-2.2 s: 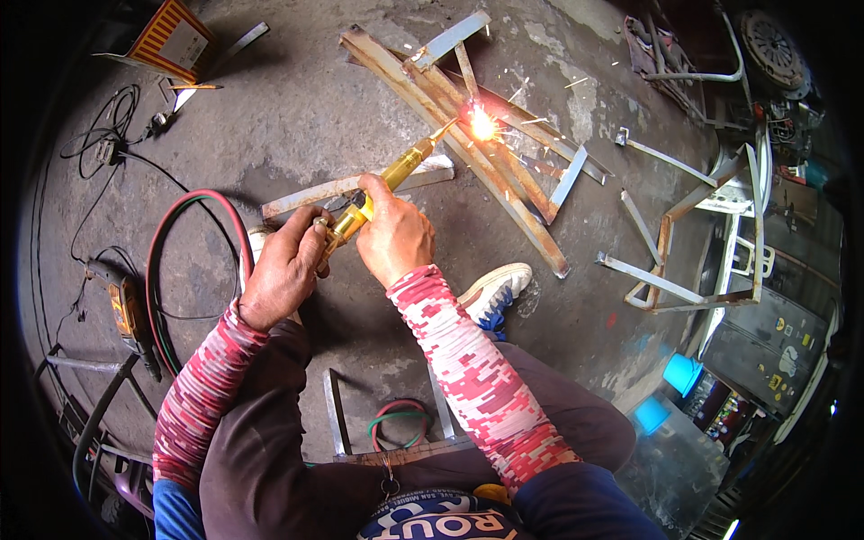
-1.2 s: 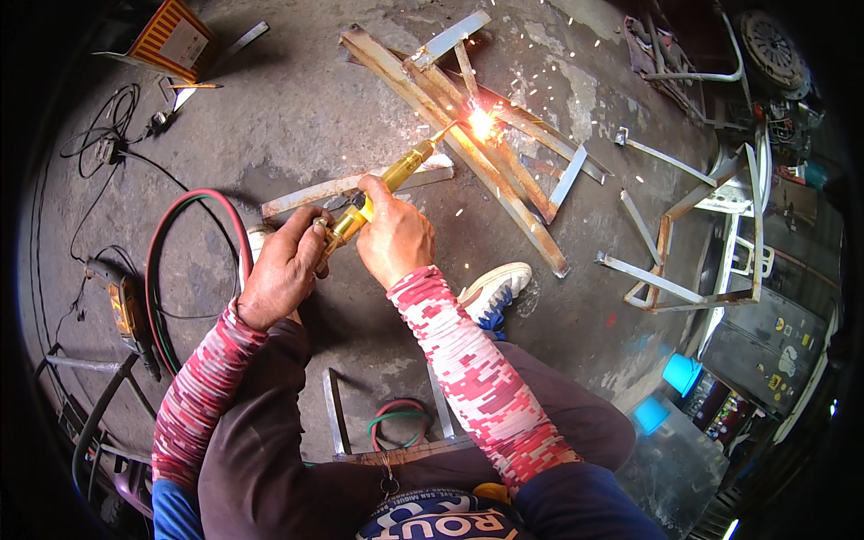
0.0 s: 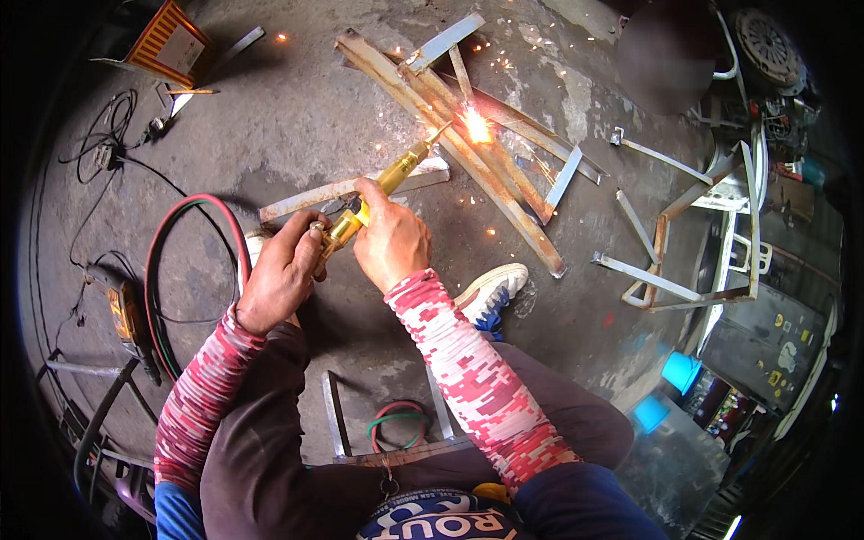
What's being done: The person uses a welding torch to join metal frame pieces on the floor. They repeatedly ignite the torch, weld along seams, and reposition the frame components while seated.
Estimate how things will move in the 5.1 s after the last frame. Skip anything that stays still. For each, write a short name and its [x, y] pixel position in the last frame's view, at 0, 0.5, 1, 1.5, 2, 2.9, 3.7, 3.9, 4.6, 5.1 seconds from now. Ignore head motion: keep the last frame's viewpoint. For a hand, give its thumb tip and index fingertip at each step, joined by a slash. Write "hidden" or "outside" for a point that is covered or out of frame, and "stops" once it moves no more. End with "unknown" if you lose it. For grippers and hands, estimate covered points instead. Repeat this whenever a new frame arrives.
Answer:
brass gas welding torch: [389, 180] [354, 83] [721, 386] [673, 331] [554, 264] [524, 234] [515, 230] [510, 230] [504, 228] [511, 232]
small yellow and black lighter: [359, 208] [346, 242] [696, 398] hidden hidden [507, 231] [492, 224] [483, 223] [479, 222] [489, 226]
left hand: [317, 229]/[329, 224] [240, 204]/[247, 156] [460, 531]/outside [617, 450]/[651, 381] [553, 360]/[568, 320] [525, 323]/[539, 294] [526, 321]/[537, 294] [525, 323]/[535, 296] [517, 322]/[523, 296] [520, 324]/[527, 297]
right hand: [370, 220]/[365, 177] [336, 236]/[339, 213] [726, 428]/[622, 423] [671, 292]/[646, 290] [537, 222]/[492, 235] [501, 218]/[472, 234] [485, 214]/[458, 221] [474, 217]/[449, 212] [466, 224]/[445, 213] [483, 224]/[455, 221]

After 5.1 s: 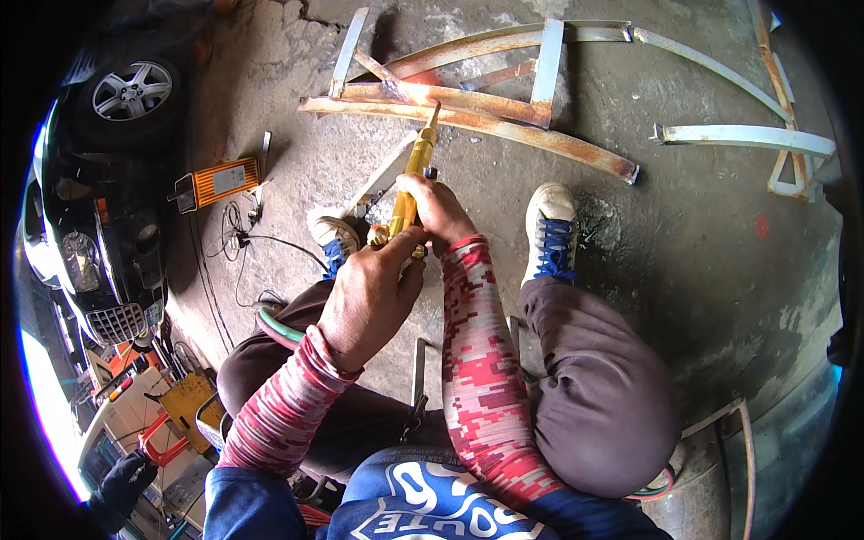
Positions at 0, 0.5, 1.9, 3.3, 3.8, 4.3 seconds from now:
left hand: [415, 267]/[423, 235] [417, 269]/[424, 236] [415, 264]/[419, 231] [414, 252]/[419, 221] stops
right hand: [400, 180]/[394, 187] [399, 179]/[393, 192] [400, 174]/[392, 189] [405, 156]/[387, 188] stops

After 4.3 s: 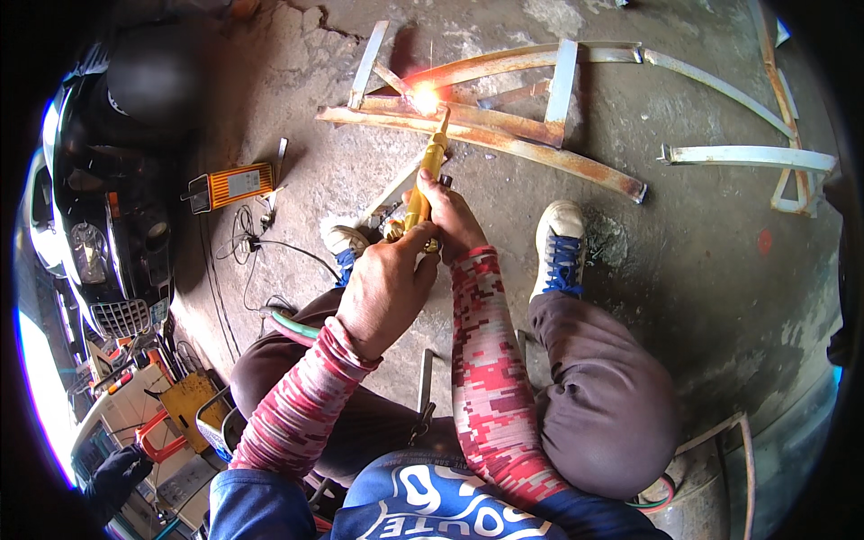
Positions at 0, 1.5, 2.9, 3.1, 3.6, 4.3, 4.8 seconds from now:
brass gas welding torch: [425, 180] [427, 178] [424, 176] [418, 162] [421, 158] [415, 172] [430, 166]
small yellow and black lighter: [445, 181] [448, 181] hidden hidden hidden [437, 167] [458, 162]
left hand: [431, 262]/[434, 230] [430, 259]/[432, 235] [438, 256]/[441, 224] [430, 245]/[433, 217] [413, 235]/[423, 202] [398, 249]/[410, 223] [409, 258]/[414, 207]
right hand: [424, 171]/[411, 185] [429, 166]/[413, 182] [436, 159]/[414, 182] [432, 147]/[412, 174] [436, 139]/[422, 157] [409, 158]/[401, 198] [428, 152]/[415, 187]

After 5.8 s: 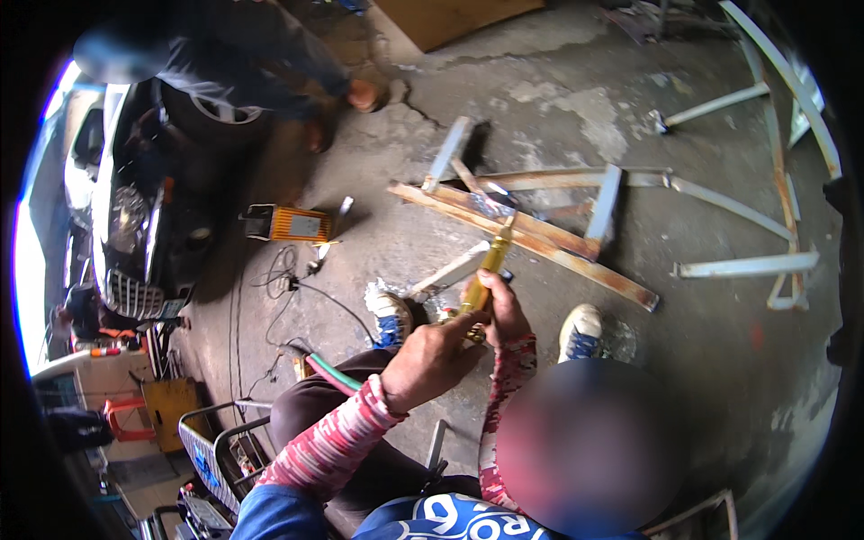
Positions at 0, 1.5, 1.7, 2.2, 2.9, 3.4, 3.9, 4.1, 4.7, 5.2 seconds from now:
left hand: [479, 353]/[483, 317] [480, 333]/[486, 311] [480, 334]/[488, 311] [481, 334]/[488, 311] [482, 335]/[487, 311] [481, 332]/[489, 311] stops

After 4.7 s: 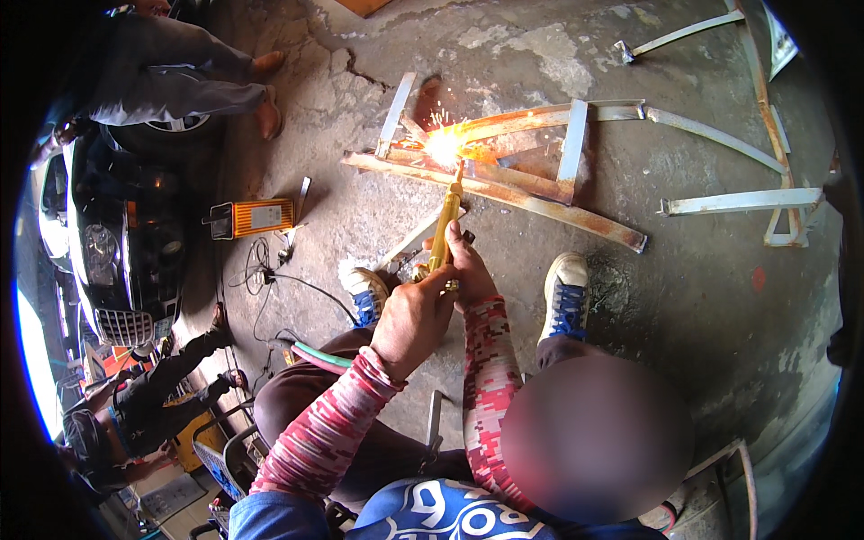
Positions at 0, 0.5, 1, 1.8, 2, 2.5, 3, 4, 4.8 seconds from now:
brass gas welding torch: [444, 227] [443, 226] [444, 225] [447, 226] [446, 227] [446, 226] [456, 221] [318, 268] [240, 310]
small yellow and black lighter: [467, 238] [468, 237] [468, 237] [470, 236] [469, 237] [469, 236] [479, 232] [343, 278] [387, 410]
left hand: [449, 296]/[454, 274] [448, 296]/[455, 274] [451, 295]/[453, 274] [448, 296]/[456, 274] [452, 297]/[455, 275] [449, 297]/[458, 275] [448, 296]/[457, 261] [292, 353]/[267, 332] [240, 366]/[263, 368]
right hand: [457, 221]/[435, 230] [457, 222]/[432, 232] [458, 222]/[430, 234] [456, 222]/[435, 230] [457, 222]/[431, 232] [457, 222]/[432, 232] [462, 216]/[438, 230] [284, 271]/[306, 282] [377, 420]/[391, 405]

